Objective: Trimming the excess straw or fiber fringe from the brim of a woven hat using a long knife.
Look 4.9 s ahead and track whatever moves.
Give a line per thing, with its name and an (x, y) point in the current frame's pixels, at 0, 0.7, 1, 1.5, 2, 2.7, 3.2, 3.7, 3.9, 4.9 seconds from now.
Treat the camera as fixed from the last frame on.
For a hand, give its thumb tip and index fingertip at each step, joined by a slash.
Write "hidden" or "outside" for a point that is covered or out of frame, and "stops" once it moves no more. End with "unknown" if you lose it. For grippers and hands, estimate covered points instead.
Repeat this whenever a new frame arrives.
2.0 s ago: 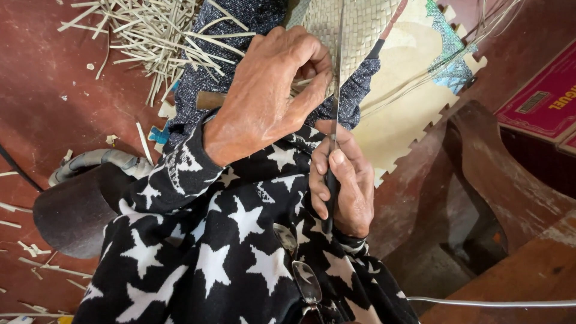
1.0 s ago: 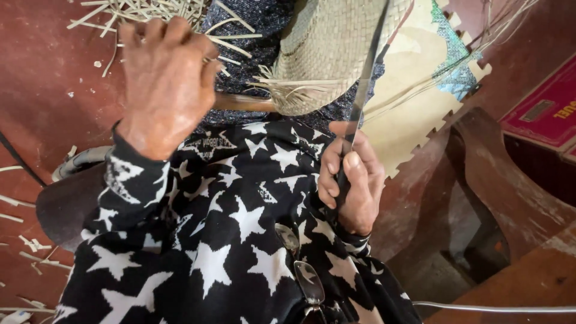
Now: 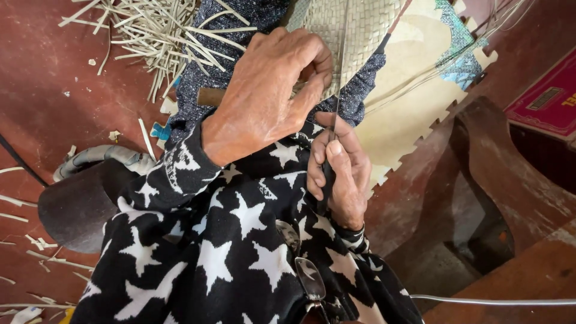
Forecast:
long knife with black handle: (337, 108) (349, 70) (379, 91) (330, 106) (338, 102) (393, 84) (434, 74) (431, 77) (455, 68) (376, 65)
woven straw hat: (347, 40) (327, 35) (329, 45) (349, 39) (350, 37) (337, 24) (369, 10) (359, 14) (389, 3) (318, 1)
left hand: (319, 76)/(318, 82) (362, 138)/(356, 140) (245, 38)/(232, 47) (325, 91)/(309, 80) (324, 82)/(310, 89) (260, 83)/(240, 57) (334, 109)/(323, 94) (375, 34)/(356, 43) (377, 44)/(362, 52) outside/(253, 8)
right hand: (331, 142)/(318, 116) (343, 115)/(334, 125) (356, 143)/(337, 124) (325, 143)/(310, 126) (332, 139)/(315, 123) (370, 131)/(347, 110) (397, 111)/(377, 91) (367, 135)/(368, 107) (346, 109)/(357, 95) (364, 103)/(320, 86)

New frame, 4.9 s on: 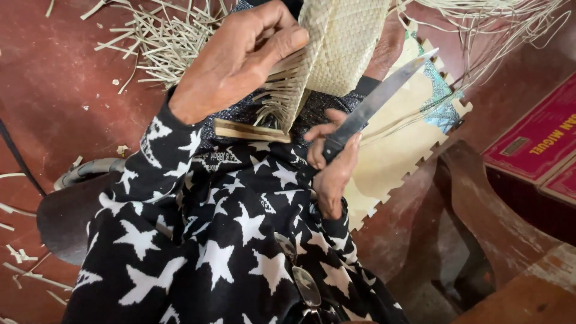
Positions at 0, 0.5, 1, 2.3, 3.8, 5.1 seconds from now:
long knife with black handle: (372, 104) (371, 97) (368, 101) (370, 108) (430, 104) (366, 121)
woven straw hat: (333, 54) (334, 51) (330, 44) (356, 42) (364, 30) (376, 55)
left hand: (308, 37)/(283, 54) (321, 48)/(286, 55) (309, 41)/(279, 49) (312, 78)/(279, 68) (338, 93)/(331, 98) (358, 89)/(349, 94)
right hand: (361, 134)/(324, 118) (346, 136)/(335, 112) (344, 134)/(337, 110) (358, 133)/(351, 102) (378, 107)/(379, 81) (371, 178)/(348, 156)

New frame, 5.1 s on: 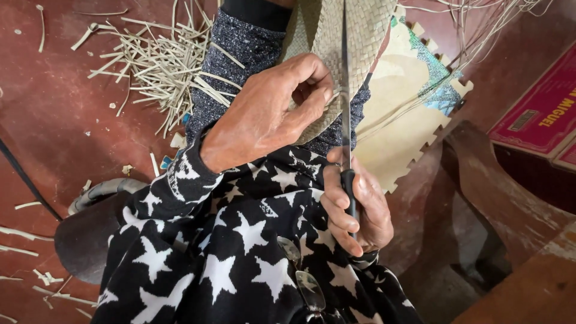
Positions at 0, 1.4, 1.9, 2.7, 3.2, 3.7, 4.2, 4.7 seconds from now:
long knife with black handle: (347, 121) (349, 122) (343, 123) (351, 91) (351, 124) (342, 127) (335, 127) (336, 123)
woven straw hat: (342, 56) (336, 56) (342, 54) (329, 57) (330, 65) (341, 63) stops
left hand: (328, 93)/(321, 99) (338, 108)/(320, 95) (330, 93)/(322, 95) (322, 180)/(341, 179) (306, 80)/(291, 95) (331, 92)/(321, 94) (325, 84)/(317, 88) (329, 96)/(294, 104)
right hand: (357, 179)/(333, 158) (353, 176)/(329, 162) (348, 174)/(326, 160) (355, 144)/(333, 152) (355, 176)/(329, 166) (345, 173)/(322, 165) (340, 174)/(317, 166) (344, 170)/(320, 161)

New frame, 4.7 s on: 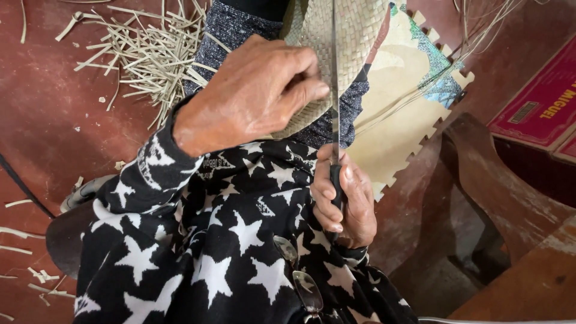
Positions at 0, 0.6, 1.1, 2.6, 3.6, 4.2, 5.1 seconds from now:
long knife with black handle: (336, 117) (346, 110) (340, 119) (338, 123) (335, 79) (348, 106) (328, 120)
woven straw hat: (337, 52) (325, 61) (337, 55) (338, 55) (329, 41) (318, 51) (336, 46)
left hand: (328, 89)/(292, 97) (219, 80)/(219, 94) (331, 92)/(311, 91) (328, 87)/(315, 92) (333, 122)/(323, 125) (247, 38)/(246, 42) (313, 80)/(297, 81)
right hand: (344, 166)/(319, 157) (349, 158)/(324, 148) (340, 172)/(318, 160) (342, 171)/(321, 156) (336, 130)/(316, 130) (339, 181)/(322, 161) (335, 177)/(312, 159)

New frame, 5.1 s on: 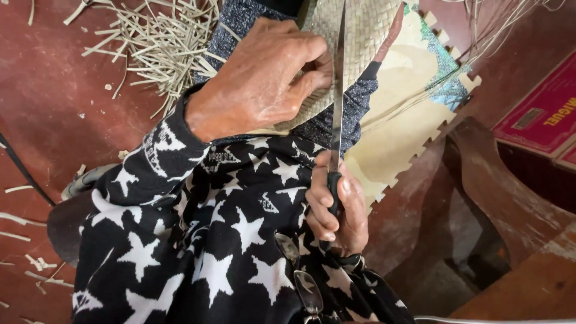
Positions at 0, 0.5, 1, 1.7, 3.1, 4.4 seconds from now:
long knife with black handle: (337, 121) (336, 105) (352, 106) (341, 119) (332, 109) (325, 116)
woven straw hat: (349, 47) (347, 42) (329, 52) (346, 50) (345, 56) (339, 56)
left hand: (325, 79)/(309, 80) (331, 99)/(319, 105) (233, 60)/(224, 58) (337, 85)/(309, 90) (330, 97)/(323, 98) (307, 85)/(303, 83)
right hand: (342, 178)/(319, 159) (338, 150)/(316, 137) (346, 159)/(325, 142) (332, 178)/(312, 160) (336, 142)/(312, 132) (318, 169)/(302, 158)

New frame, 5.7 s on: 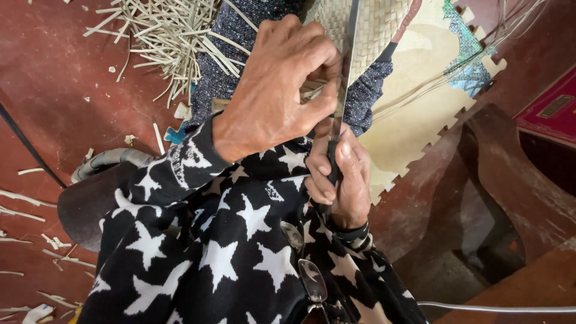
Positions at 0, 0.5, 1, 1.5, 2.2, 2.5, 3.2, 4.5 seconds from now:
long knife with black handle: (342, 99) (365, 97) (327, 104) (327, 105) (332, 98) (332, 92) (367, 91) (320, 107)
woven straw hat: (360, 38) (330, 44) (350, 33) (356, 32) (358, 33) (358, 32) (328, 33) (345, 34)
left hand: (332, 86)/(323, 82) (266, 35)/(256, 47) (319, 67)/(309, 56) (317, 65)/(310, 61) (328, 73)/(320, 69) (321, 76)/(317, 73) (208, 23)/(207, 31) (299, 66)/(306, 65)
right hand: (341, 142)/(318, 134) (362, 143)/(335, 131) (320, 159)/(304, 149) (321, 152)/(305, 142) (330, 143)/(310, 135) (334, 123)/(310, 116) (353, 147)/(329, 133) (315, 153)/(300, 145)

